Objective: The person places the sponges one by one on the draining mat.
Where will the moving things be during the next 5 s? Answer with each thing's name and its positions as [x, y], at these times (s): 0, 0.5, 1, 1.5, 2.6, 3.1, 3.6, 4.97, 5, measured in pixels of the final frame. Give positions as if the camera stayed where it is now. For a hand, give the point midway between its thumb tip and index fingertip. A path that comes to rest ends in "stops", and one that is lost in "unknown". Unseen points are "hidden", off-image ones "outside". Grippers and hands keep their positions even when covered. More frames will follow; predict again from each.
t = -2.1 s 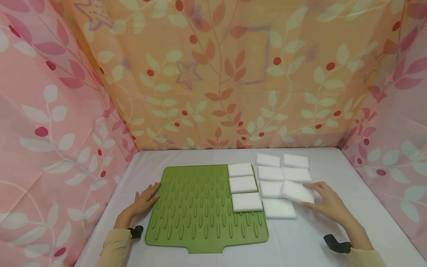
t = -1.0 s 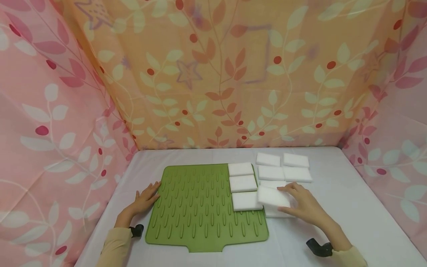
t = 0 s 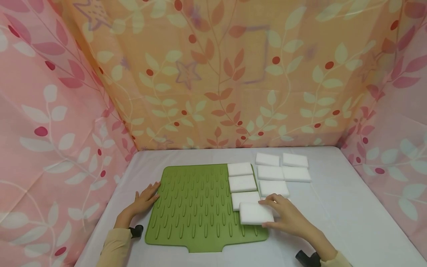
white rectangular sponge: [256, 214] [251, 220] stops
right hand: [260, 216] [255, 222] [253, 224] [253, 223] [274, 199] [283, 193] [291, 185] [298, 177] [298, 177]

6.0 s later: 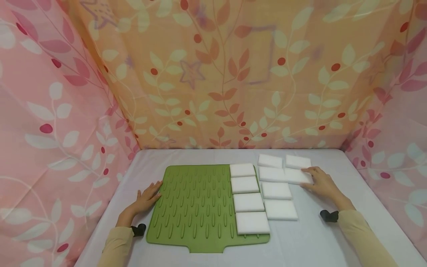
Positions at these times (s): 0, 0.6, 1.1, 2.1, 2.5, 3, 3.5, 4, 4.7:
white rectangular sponge: [298, 176] [299, 174] [290, 169] [269, 162] [261, 162] [251, 163] [242, 163] [235, 165] [223, 167]
right hand: [303, 178] [304, 175] [294, 171] [272, 164] [264, 164] [253, 165] [244, 164] [236, 166] [224, 168]

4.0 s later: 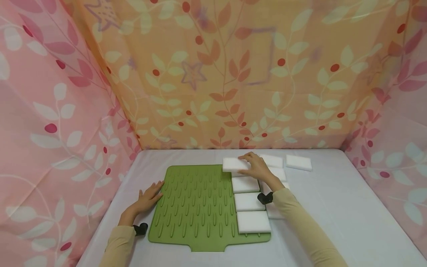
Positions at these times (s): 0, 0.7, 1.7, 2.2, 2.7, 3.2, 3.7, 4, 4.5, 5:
white rectangular sponge: [236, 165] [224, 167] [217, 168] stops
right hand: [237, 166] [225, 168] [219, 169] [217, 171] [218, 170] [228, 164] [244, 159] [255, 159] [272, 160] [287, 162]

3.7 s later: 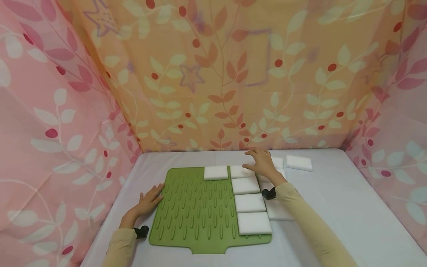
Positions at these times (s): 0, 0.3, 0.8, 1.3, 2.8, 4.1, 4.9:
white rectangular sponge: [299, 162] [299, 162] [299, 162] [299, 162] [297, 161] [291, 156] [274, 158]
right hand: [243, 160] [254, 159] [271, 161] [287, 162] [303, 163] [297, 159] [279, 160]

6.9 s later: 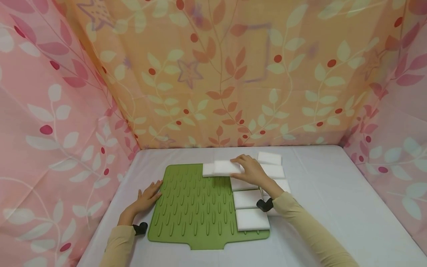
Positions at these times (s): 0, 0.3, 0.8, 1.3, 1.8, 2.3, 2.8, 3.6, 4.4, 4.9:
white rectangular sponge: [226, 168] [221, 171] [215, 181] [215, 183] stops
right hand: [230, 169] [223, 173] [216, 180] [216, 184] [216, 185] [223, 175] [236, 166] [257, 161] [267, 159] [272, 158]

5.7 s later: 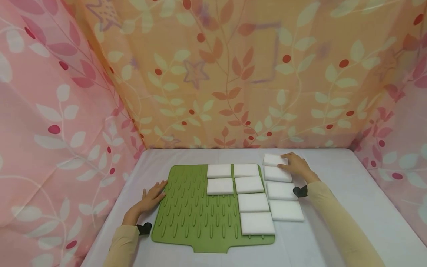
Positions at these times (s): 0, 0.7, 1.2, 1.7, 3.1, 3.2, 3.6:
white rectangular sponge: [276, 159] [276, 160] [276, 159] [275, 156] [253, 162] [251, 163] [245, 170]
right hand: [280, 161] [279, 161] [279, 160] [278, 156] [256, 163] [254, 164] [246, 170]

